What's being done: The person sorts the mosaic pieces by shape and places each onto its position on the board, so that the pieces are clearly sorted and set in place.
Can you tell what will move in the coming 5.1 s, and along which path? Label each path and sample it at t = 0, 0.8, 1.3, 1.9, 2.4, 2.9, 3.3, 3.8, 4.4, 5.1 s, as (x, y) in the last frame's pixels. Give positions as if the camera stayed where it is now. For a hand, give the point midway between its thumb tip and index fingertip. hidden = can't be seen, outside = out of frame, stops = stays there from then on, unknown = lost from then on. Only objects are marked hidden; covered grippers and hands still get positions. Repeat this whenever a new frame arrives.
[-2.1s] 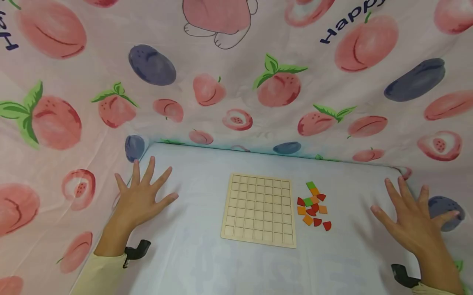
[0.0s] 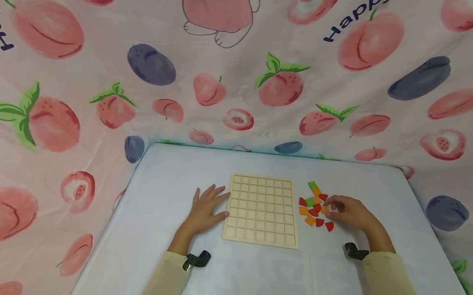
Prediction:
light orange square tile: (325, 210) (322, 202) (299, 196) (271, 192) (252, 192) (238, 192) stops
right hand: (324, 210) (321, 199) (301, 194) (273, 190) (254, 189) (241, 189) stops

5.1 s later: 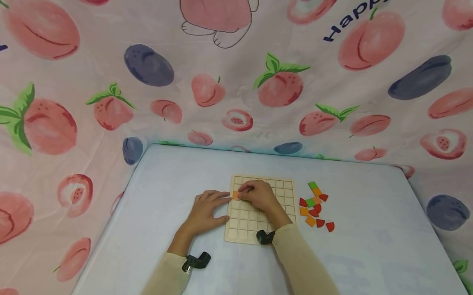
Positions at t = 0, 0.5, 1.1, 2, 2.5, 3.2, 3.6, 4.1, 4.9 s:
bright orange square tile: (304, 211) (304, 211) (304, 211) (303, 212) (305, 211) (296, 204) (286, 202) (264, 196) (247, 193)
right hand: (240, 193) (256, 193) (298, 202) (305, 210) (308, 211) (298, 204) (288, 202) (266, 195) (249, 189)

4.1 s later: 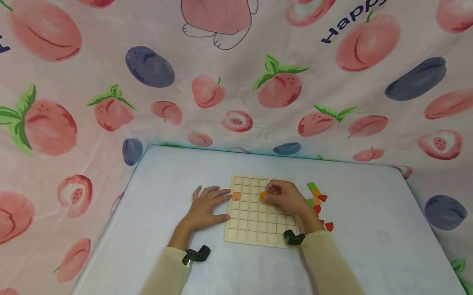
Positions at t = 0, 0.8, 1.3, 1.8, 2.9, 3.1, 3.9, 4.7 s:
bright orange square tile: (263, 197) (247, 193) (245, 196) stops
right hand: (265, 195) (249, 190) (248, 193) (247, 195) (248, 195) (248, 197) (249, 196) (280, 191)

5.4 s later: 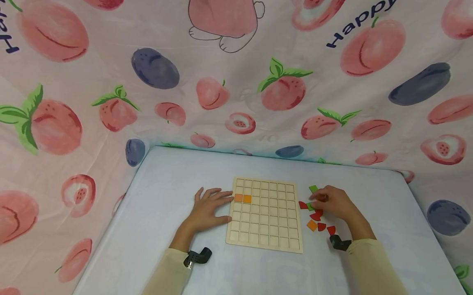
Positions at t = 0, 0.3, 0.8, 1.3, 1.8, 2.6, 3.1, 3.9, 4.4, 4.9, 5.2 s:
green square tile: (311, 206) (311, 206) (311, 205) (311, 205) (301, 201) (272, 200) (258, 198) stops
right hand: (311, 202) (312, 203) (313, 204) (315, 202) (305, 199) (275, 198) (262, 196) (259, 198) stops

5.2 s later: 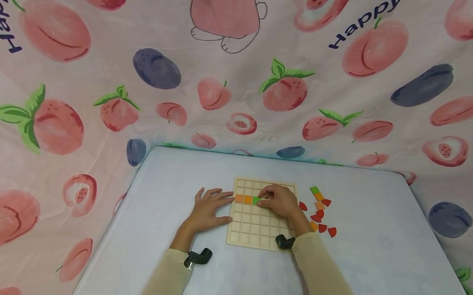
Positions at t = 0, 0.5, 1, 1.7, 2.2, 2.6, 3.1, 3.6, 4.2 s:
green square tile: (315, 190) (315, 190) (315, 190) (314, 189) (314, 190) (313, 191) (309, 190) (297, 192) (282, 196)
right hand: (259, 200) (271, 196) (300, 190) (314, 189) (314, 189) (312, 190) (308, 189) (295, 191) (283, 194)

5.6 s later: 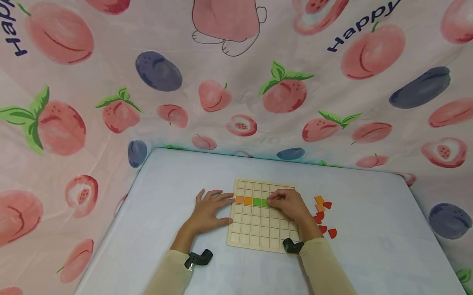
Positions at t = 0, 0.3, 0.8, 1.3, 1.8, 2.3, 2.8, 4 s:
right hand: (269, 200) (269, 201) (269, 200) (268, 202) (269, 202) (270, 201) (291, 194) (319, 198)

